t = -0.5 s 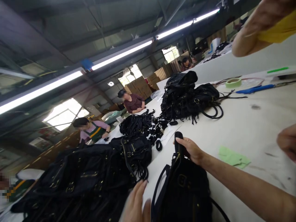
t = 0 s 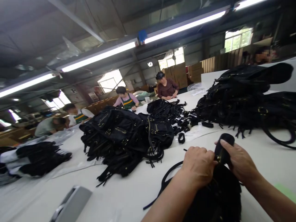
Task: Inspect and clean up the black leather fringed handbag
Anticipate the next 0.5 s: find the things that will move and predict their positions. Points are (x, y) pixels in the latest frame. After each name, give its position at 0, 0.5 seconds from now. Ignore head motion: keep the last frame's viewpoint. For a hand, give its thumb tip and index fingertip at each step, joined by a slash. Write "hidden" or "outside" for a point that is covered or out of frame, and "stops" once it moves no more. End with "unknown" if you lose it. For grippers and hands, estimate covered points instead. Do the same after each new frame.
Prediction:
black leather fringed handbag: (214, 192) (208, 189)
left hand: (219, 164)/(211, 161) (197, 173)/(197, 177)
right hand: (220, 140)/(217, 143) (212, 136)/(211, 139)

